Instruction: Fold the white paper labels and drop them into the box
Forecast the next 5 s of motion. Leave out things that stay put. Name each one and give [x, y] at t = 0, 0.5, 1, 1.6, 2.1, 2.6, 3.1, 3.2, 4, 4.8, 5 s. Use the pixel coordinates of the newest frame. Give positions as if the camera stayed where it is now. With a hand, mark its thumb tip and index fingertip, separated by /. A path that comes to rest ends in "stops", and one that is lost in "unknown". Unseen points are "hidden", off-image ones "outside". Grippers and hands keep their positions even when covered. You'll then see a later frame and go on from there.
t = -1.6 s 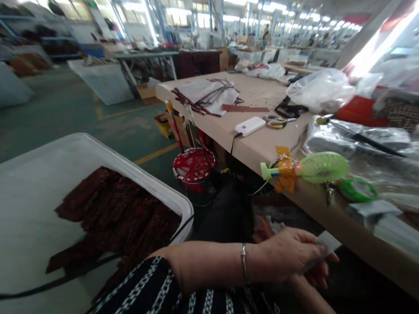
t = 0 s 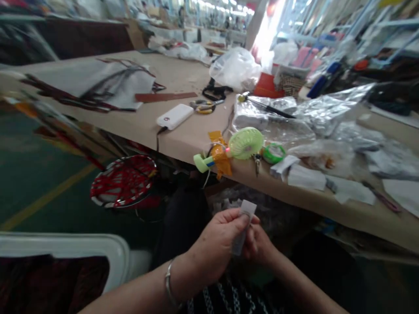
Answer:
white paper labels: [244, 227] [270, 227] [270, 228] [265, 227] [260, 221] [256, 216] [254, 203] [255, 191] [258, 182] [258, 181] [254, 191]
left hand: [254, 215]/[260, 228] [277, 217]/[278, 231] [280, 217]/[280, 235] [274, 216]/[275, 236] [271, 212]/[272, 222] [265, 207]/[267, 218] [259, 198]/[260, 209] [257, 194]/[260, 200] [256, 179]/[258, 183] [256, 178]/[258, 183] [253, 186]/[255, 190]

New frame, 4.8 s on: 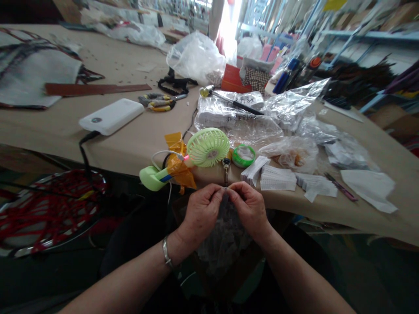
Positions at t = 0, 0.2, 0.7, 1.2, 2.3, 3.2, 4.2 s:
white paper labels: [225, 195] [222, 207] hidden hidden hidden hidden hidden
white paper labels: hidden hidden [260, 178] [246, 203] [250, 215] [259, 220] [256, 230]
left hand: [222, 192]/[226, 198] [220, 202]/[224, 205] [222, 211]/[224, 211] [249, 196]/[254, 199] [257, 205]/[262, 210] [267, 210]/[273, 214] [266, 220]/[265, 224]
right hand: [229, 193]/[228, 195] [240, 201]/[240, 200] [252, 189]/[252, 182] [254, 219]/[248, 219] [272, 190]/[272, 192] [263, 230]/[256, 232] [311, 201]/[308, 194]

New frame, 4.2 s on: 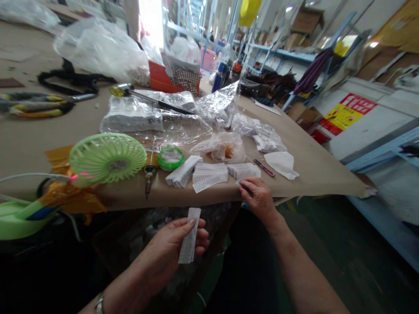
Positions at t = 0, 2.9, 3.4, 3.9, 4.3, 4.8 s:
white paper labels: [190, 235] hidden hidden outside outside [138, 303]

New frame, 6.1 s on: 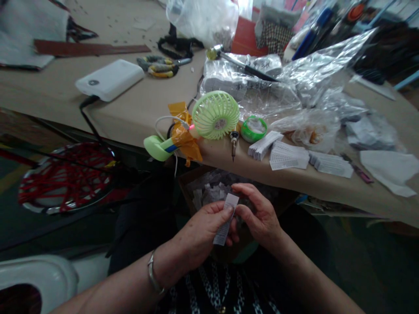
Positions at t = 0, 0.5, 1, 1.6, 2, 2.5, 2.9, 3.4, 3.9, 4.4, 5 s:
white paper labels: [226, 220] [223, 203] [228, 179] [231, 171] [231, 167] [231, 165] [215, 196] hidden hidden hidden hidden
white paper labels: hidden hidden hidden hidden hidden hidden hidden [276, 155] [269, 153] [261, 169] [250, 189]
left hand: [237, 205]/[237, 222] [233, 192]/[235, 203] [233, 180]/[232, 194] [230, 165]/[233, 171] [230, 164]/[232, 170] [229, 163]/[232, 168] [219, 176]/[222, 174] [215, 188]/[218, 188] [220, 194]/[222, 196] [257, 173]/[261, 179] [258, 179]/[260, 182]
right hand: [238, 207]/[234, 190] [234, 186]/[232, 182] [233, 173]/[235, 178] [236, 166]/[236, 170] [236, 164]/[236, 168] [236, 163]/[235, 168] [257, 159]/[252, 157] [270, 139]/[270, 141] [261, 164]/[260, 158] [264, 184]/[259, 185] [284, 170]/[280, 167]

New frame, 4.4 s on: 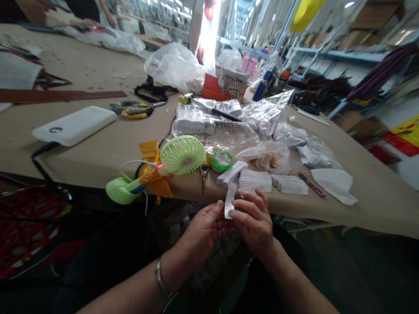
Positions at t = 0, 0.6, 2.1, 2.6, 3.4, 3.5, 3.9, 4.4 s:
white paper labels: [230, 201] [224, 221] [228, 230] [221, 227] [220, 240] [223, 246] [223, 255] [216, 248]
left hand: [226, 206]/[232, 210] [231, 210]/[233, 211] [235, 219]/[238, 223] [228, 221]/[229, 221] [227, 224]/[232, 232] [230, 227]/[235, 239] [235, 238]/[238, 250] [224, 234]/[228, 241]
right hand: [234, 215]/[230, 218] [253, 197]/[249, 194] [295, 205]/[292, 203] [224, 245]/[218, 247] [234, 232]/[228, 213] [235, 238]/[221, 219] [233, 242]/[222, 236] [225, 233]/[220, 213]

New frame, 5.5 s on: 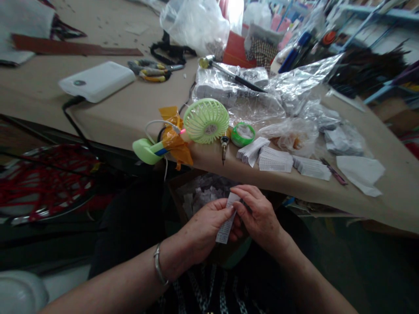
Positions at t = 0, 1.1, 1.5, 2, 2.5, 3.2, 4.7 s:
white paper labels: [228, 218] [221, 176] [222, 172] [222, 171] [222, 176] hidden hidden
white paper labels: hidden hidden hidden hidden hidden [254, 161] [240, 202]
left hand: [238, 206]/[240, 214] [220, 177]/[224, 178] [219, 169]/[222, 173] [218, 167]/[222, 172] [218, 172]/[222, 178] [227, 186]/[229, 190] [253, 191]/[257, 194]
right hand: [236, 204]/[230, 191] [225, 174]/[225, 176] [226, 170]/[226, 172] [227, 168]/[226, 171] [230, 176]/[229, 173] [256, 172]/[252, 170] [246, 207]/[240, 210]

